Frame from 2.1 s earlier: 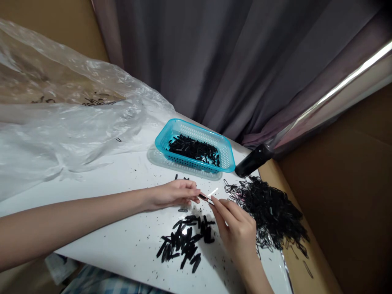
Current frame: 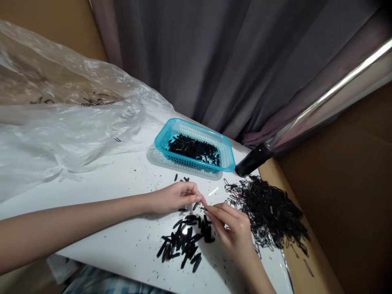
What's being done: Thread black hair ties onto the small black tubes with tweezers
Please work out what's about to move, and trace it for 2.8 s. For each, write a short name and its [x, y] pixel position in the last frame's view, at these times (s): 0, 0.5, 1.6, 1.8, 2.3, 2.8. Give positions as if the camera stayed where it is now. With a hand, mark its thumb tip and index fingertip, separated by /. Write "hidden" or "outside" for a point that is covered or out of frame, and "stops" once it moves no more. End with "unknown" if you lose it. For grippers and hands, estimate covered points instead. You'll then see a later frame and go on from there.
metal tweezers: [206, 210] [209, 204] [209, 202] [208, 202] [208, 203] [213, 200]
small black tube: [195, 206] [199, 198] [202, 196] [201, 197] [201, 197] [201, 194]
left hand: [207, 199]/[198, 204] [204, 190]/[200, 203] [200, 200]/[193, 211] [200, 202]/[193, 211] [201, 202]/[190, 213] [199, 197]/[189, 206]
right hand: [211, 214]/[201, 209] [215, 210]/[206, 204] [214, 206]/[207, 201] [214, 207]/[207, 201] [216, 209]/[206, 203] [217, 207]/[210, 202]

